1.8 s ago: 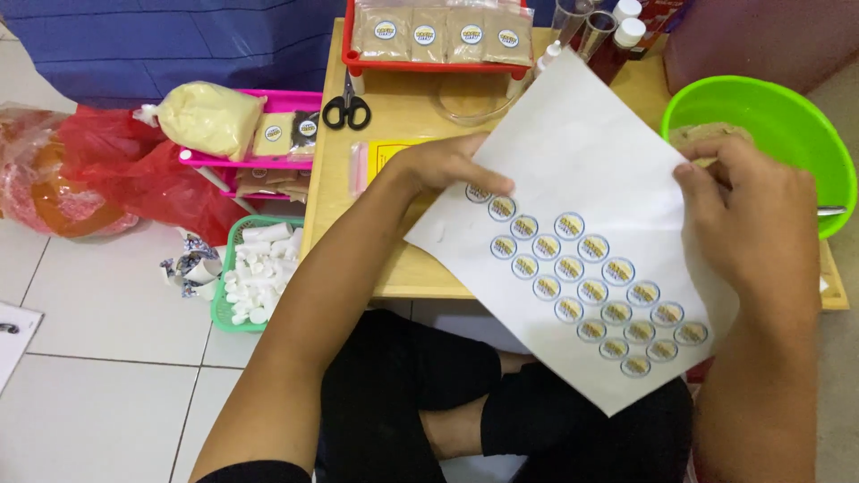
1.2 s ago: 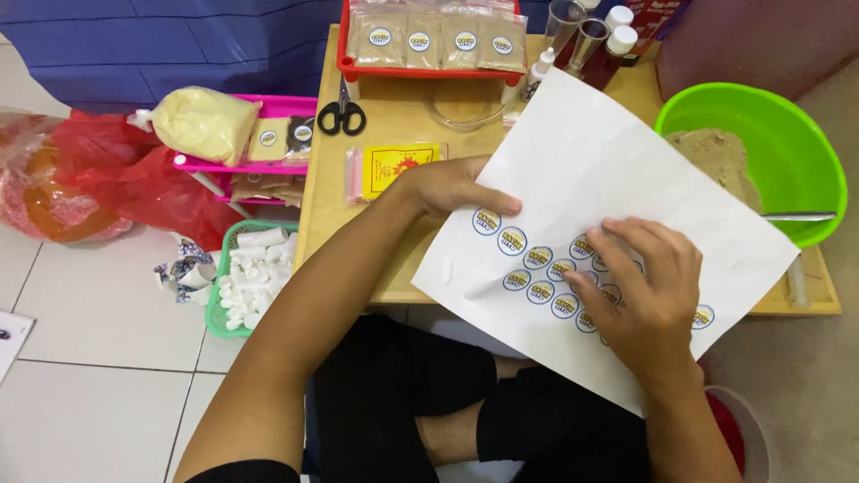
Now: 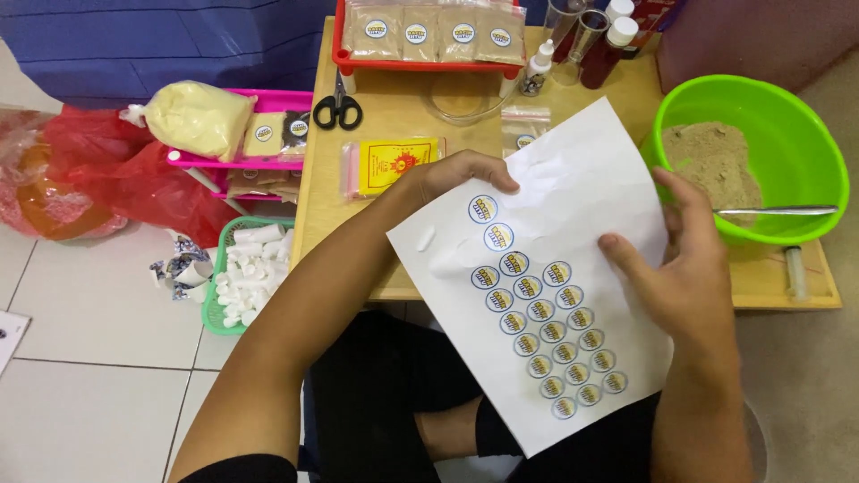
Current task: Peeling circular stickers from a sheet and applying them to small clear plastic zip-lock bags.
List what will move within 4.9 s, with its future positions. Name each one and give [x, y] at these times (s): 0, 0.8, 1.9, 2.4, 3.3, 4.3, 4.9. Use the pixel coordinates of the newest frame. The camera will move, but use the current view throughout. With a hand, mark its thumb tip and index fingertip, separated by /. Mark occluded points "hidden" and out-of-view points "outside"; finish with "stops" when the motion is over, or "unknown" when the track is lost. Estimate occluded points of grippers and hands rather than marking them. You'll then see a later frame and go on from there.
white sticker sheet: [544, 275] [584, 205] [540, 218] [538, 219] [537, 221] [615, 211] [572, 423]
round logo sticker: [557, 274] [585, 220] [582, 221] [582, 226] [604, 203] hidden [579, 306]
left hand: [512, 188]/[533, 209] [508, 151]/[533, 158] [512, 158]/[546, 172] [511, 159]/[546, 172] [510, 159]/[546, 174] [504, 205]/[537, 200] [465, 80]/[508, 141]
right hand: [605, 240]/[657, 172] [617, 230]/[634, 221] [571, 225]/[589, 210] [576, 221]/[586, 226] [578, 222]/[591, 222] [693, 261]/[836, 240] [618, 392]/[591, 329]

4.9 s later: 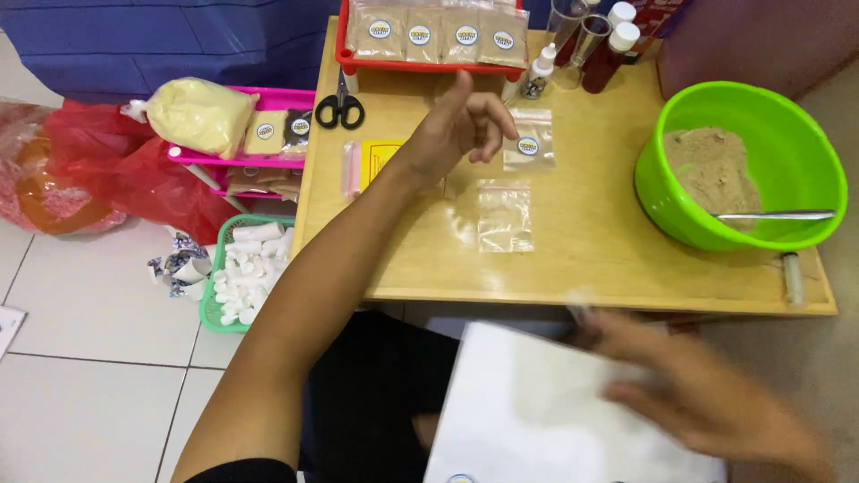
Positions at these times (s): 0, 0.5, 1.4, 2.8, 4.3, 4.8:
white sticker sheet: [570, 423] [507, 442] [513, 425] stops
round logo sticker: [578, 306] [450, 350] [559, 109] [542, 118] [534, 130] [538, 120]
small clear zip-lock bag: [505, 217] [499, 214] [515, 161] [524, 148] [519, 138] [514, 141]
left hand: [469, 77]/[510, 139] [497, 204]/[475, 176] [497, 138]/[510, 128] [514, 130]/[528, 116] [530, 143]/[526, 131] [532, 129]/[531, 126]
right hand: [616, 393]/[590, 329] [495, 391]/[459, 355] [562, 109]/[573, 94] [545, 127]/[570, 81] [542, 129]/[553, 109] [558, 113]/[581, 92]

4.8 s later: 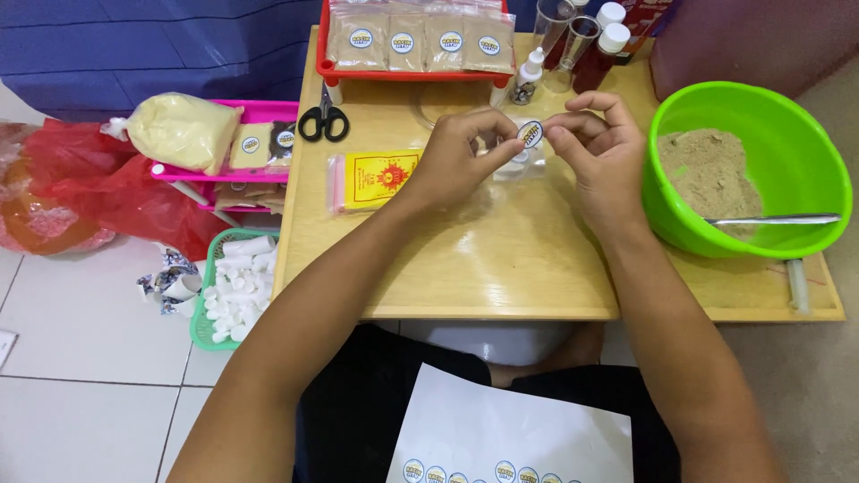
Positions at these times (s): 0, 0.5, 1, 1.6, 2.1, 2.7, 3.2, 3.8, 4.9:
small clear zip-lock bag: [502, 161] [496, 170] [490, 164] [520, 135] [520, 131] stops
left hand: [522, 144]/[522, 141] [515, 151]/[515, 153] [515, 146]/[520, 117] [522, 160]/[541, 111] [523, 161]/[542, 95] [526, 162]/[544, 93] stops
right hand: [549, 126]/[572, 104] [536, 137]/[556, 113] [555, 124]/[573, 105] [536, 134]/[573, 100] [526, 138]/[567, 102] [531, 130]/[570, 104] [528, 130]/[565, 108] [533, 131]/[567, 117] [533, 131]/[566, 118]

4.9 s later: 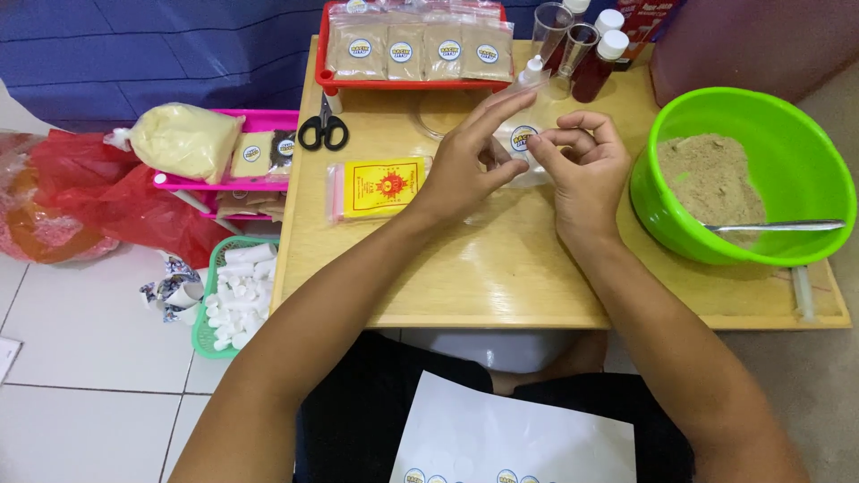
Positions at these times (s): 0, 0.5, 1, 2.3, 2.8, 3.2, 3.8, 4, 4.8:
round logo sticker: [523, 138] [523, 138] [523, 136] [573, 62] [584, 67] [575, 76] [583, 87] [554, 122] [525, 137]
small clear zip-lock bag: [518, 133] [518, 131] [519, 131] [516, 130] [522, 138] [529, 151] [517, 132] [511, 126] [517, 129]
left hand: [523, 168]/[536, 96] [522, 168]/[535, 95] [524, 169]/[537, 96] [518, 174]/[536, 93] [519, 173]/[538, 96] [526, 186]/[549, 117] [522, 173]/[539, 95] [521, 166]/[532, 88] [527, 172]/[536, 87]
right hand: [530, 138]/[563, 125] [532, 136]/[563, 125] [526, 138]/[559, 128] [537, 135]/[624, 70] [544, 121]/[644, 66] [552, 117]/[653, 62] [578, 112]/[668, 59] [559, 122]/[633, 67] [534, 135]/[586, 91]

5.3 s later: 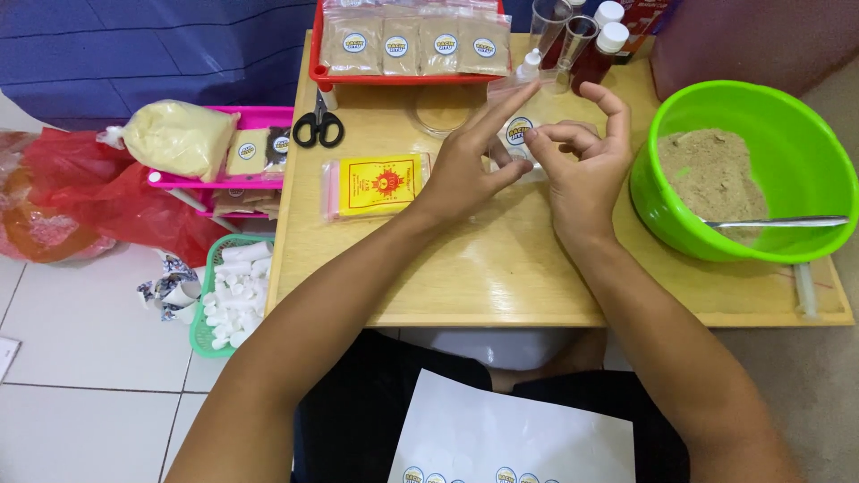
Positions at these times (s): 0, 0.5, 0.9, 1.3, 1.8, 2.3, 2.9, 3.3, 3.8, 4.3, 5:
left hand: [524, 167]/[536, 85] [528, 163]/[542, 89] [525, 169]/[548, 98] [524, 163]/[525, 72] [529, 170]/[533, 80] [524, 167]/[534, 80] [526, 167]/[536, 80] [529, 159]/[539, 81] [526, 164]/[551, 90] stops
right hand: [529, 130]/[579, 91] [520, 135]/[576, 99] [522, 137]/[574, 101] [539, 125]/[579, 100] [527, 133]/[577, 97] [531, 130]/[580, 101] [532, 128]/[577, 105] [523, 136]/[574, 107] [520, 135]/[573, 109] stops

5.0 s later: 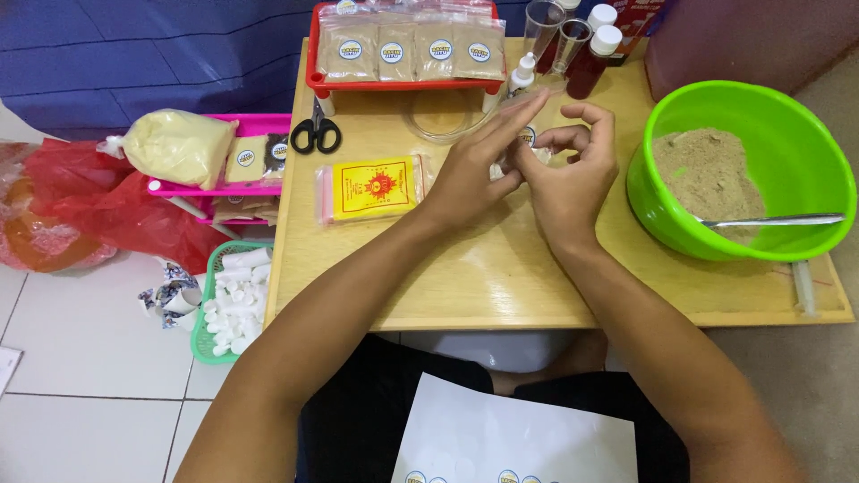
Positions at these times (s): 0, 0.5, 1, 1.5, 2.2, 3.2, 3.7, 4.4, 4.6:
left hand: [524, 169]/[546, 93] [516, 174]/[544, 92] [523, 174]/[532, 80] [510, 154]/[526, 88] [517, 168]/[533, 86] [512, 164]/[530, 84] [512, 162]/[532, 87] [517, 170]/[539, 94] [518, 175]/[539, 97]
right hand: [520, 145]/[563, 116] [516, 146]/[558, 113] [550, 119]/[561, 114] [545, 118]/[570, 101] [528, 124]/[558, 92] [530, 123]/[544, 102] [508, 143]/[545, 106] [512, 142]/[544, 104] [524, 131]/[544, 100]

